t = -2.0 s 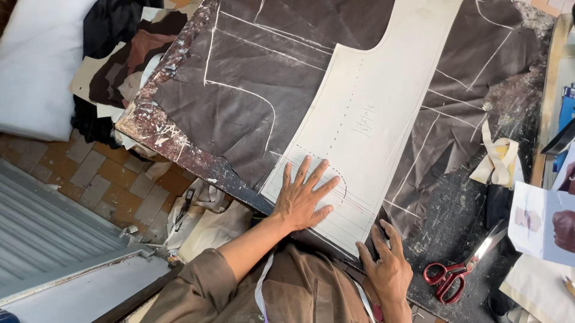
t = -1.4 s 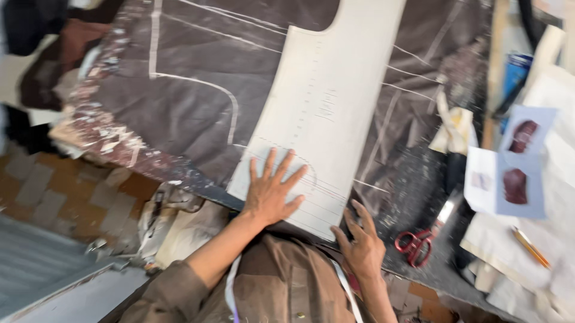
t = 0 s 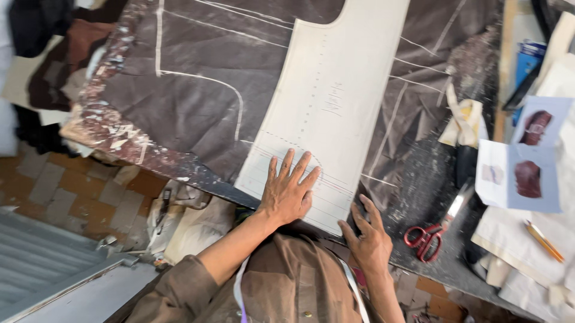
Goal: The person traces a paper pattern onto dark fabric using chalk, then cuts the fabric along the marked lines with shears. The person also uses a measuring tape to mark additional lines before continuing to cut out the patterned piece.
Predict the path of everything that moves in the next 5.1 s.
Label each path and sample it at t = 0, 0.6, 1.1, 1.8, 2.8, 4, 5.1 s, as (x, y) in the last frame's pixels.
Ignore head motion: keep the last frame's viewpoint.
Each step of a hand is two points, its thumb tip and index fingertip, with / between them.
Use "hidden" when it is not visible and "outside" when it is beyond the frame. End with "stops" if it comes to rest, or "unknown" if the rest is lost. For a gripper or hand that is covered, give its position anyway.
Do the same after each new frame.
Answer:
tailor's chalk: hidden hidden hidden (380, 193) (372, 190) (234, 105) (244, 112)
left hand: (309, 195)/(318, 170) (343, 216)/(359, 196) (345, 213)/(360, 193) (346, 213)/(362, 194) (347, 212)/(363, 192) (295, 199)/(307, 174) (303, 207)/(311, 183)
right hand: (340, 224)/(353, 205) (393, 196)/(416, 194) (404, 173)/(414, 176) (382, 198)/(386, 187) (376, 196)/(375, 189) (234, 106)/(235, 96) (246, 119)/(251, 106)

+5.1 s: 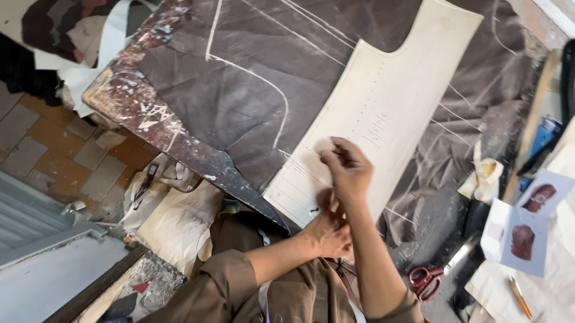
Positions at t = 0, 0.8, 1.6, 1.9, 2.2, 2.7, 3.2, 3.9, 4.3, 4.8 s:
white paper pattern: (377, 121) (373, 132) (401, 98) (396, 104) (396, 103) (395, 104) (390, 107) (402, 100) stops
tailor's chalk: (323, 145) hidden hidden hidden hidden hidden hidden (339, 184) (361, 200) (387, 221)
left hand: (354, 250)/(363, 226) (336, 204)/(335, 182) (362, 159)/(363, 145) (358, 158)/(359, 143) (355, 158)/(358, 141) (350, 156)/(353, 139) (337, 157)/(352, 137) (332, 154)/(348, 130) (328, 152)/(343, 128) (341, 159)/(358, 136)
right hand: (325, 153)/(331, 140) (409, 268)/(403, 268) (420, 228)/(424, 229) (423, 226)/(427, 226) (424, 227)/(429, 227) (418, 223)/(423, 226) (409, 225)/(414, 229) (338, 186)/(342, 179) (312, 169)/(313, 159) (389, 229)/(387, 218)

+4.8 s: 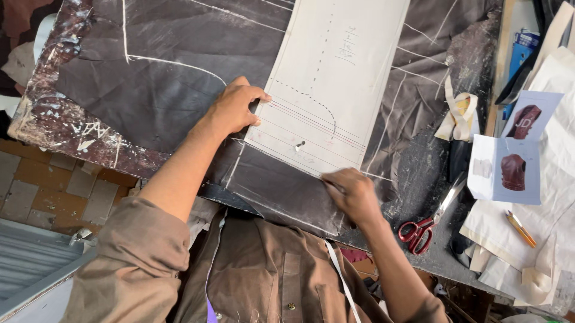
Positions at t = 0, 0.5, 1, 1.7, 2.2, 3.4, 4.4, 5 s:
white paper pattern: (341, 49) (341, 49) (339, 61) (324, 104) (326, 104) (329, 99) stops
tailor's chalk: (323, 177) (377, 220) (362, 246) (345, 241) (340, 224) hidden (344, 197) (336, 246)
left hand: (261, 124)/(272, 95) (328, 154)/(342, 144) (379, 211)/(394, 181) (361, 258)/(377, 228) (362, 254)/(379, 224) (356, 246)/(373, 218) (355, 242)/(369, 214) (349, 237)/(365, 210)
right hand: (328, 185)/(323, 174) (408, 240)/(414, 231) (403, 269)/(407, 261) (392, 266)/(394, 257) (390, 248)/(394, 239) (384, 224)/(393, 230) (381, 214)/(391, 206) (369, 254)/(373, 246)

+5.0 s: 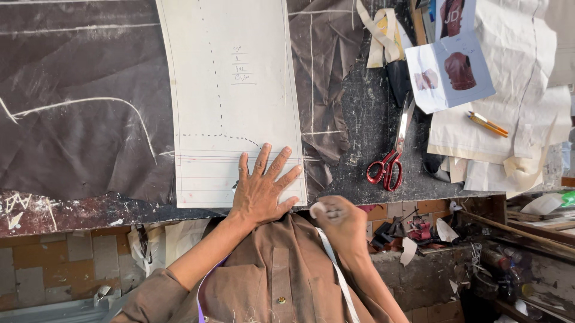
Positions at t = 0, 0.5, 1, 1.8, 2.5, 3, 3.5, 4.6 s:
white paper pattern: (234, 72) (234, 72) (440, 36) (432, 40) stops
tailor's chalk: (317, 209) hidden hidden (467, 107) stops
red-handled shears: (396, 151) (396, 151) (396, 151) (396, 151) (392, 164) (327, 257) (312, 234) (310, 219)
left hand: (296, 200)/(300, 168) (285, 197)/(279, 158) (307, 189)/(304, 157) (345, 189)/(345, 164) (293, 211)/(295, 167) (292, 205)/(294, 160) (300, 199)/(300, 159) (300, 198)/(293, 155)
right hand: (319, 208)/(321, 198) (295, 190)/(303, 203) (515, 127)/(512, 129) (454, 148)/(456, 152) (383, 175)/(386, 178) (325, 264)/(322, 275) (301, 249)/(309, 258) (294, 228)/(302, 242)

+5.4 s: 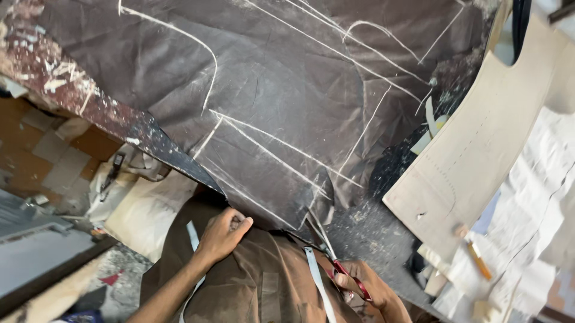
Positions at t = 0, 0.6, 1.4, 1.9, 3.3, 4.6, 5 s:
red-handled shears: (332, 257) (347, 260) (329, 250) (309, 235) (260, 203) (395, 227) (384, 212)
dark brown fabric: (287, 81) (303, 76) (305, 79) (307, 75) (303, 74) (309, 74) (309, 75)
left hand: (250, 219)/(242, 221) (294, 234)/(285, 229) (292, 234)/(281, 231) (286, 232)/(276, 226) (285, 234)/(277, 222) (331, 220)/(323, 208) (317, 215)/(318, 207)
right hand: (338, 274)/(341, 287) (358, 279)/(363, 281) (335, 270)/(349, 272) (312, 256)/(328, 258) (260, 224)/(283, 226) (417, 227)/(424, 249) (397, 223)/(408, 232)

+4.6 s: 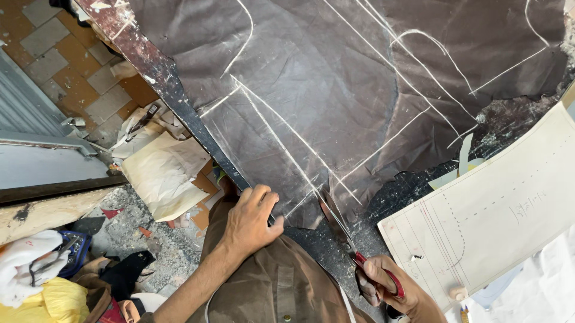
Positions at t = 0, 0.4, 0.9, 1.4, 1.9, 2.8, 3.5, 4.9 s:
red-handled shears: (354, 253) (349, 234) (348, 226) (359, 270) (359, 266) (336, 242) stops
white measuring tape: (347, 303) (347, 303) (347, 303) (347, 303) (347, 303) (192, 173) (207, 171) (212, 173)
dark brown fabric: (328, 67) (328, 68) (326, 70) (296, 69) stops
left hand: (279, 217)/(275, 200) (268, 207)/(273, 199) (276, 211)/(275, 203) (242, 236)/(241, 232) (201, 236)/(210, 227) (168, 205)/(193, 193) (211, 160)/(231, 166) (217, 163)/(234, 169)
right hand: (372, 259)/(373, 288) (354, 248)/(366, 264) (349, 243)/(365, 253) (349, 293)/(364, 304) (354, 302)/(371, 293) (209, 183)/(212, 173) (214, 194)/(204, 192) (212, 192)/(204, 191)

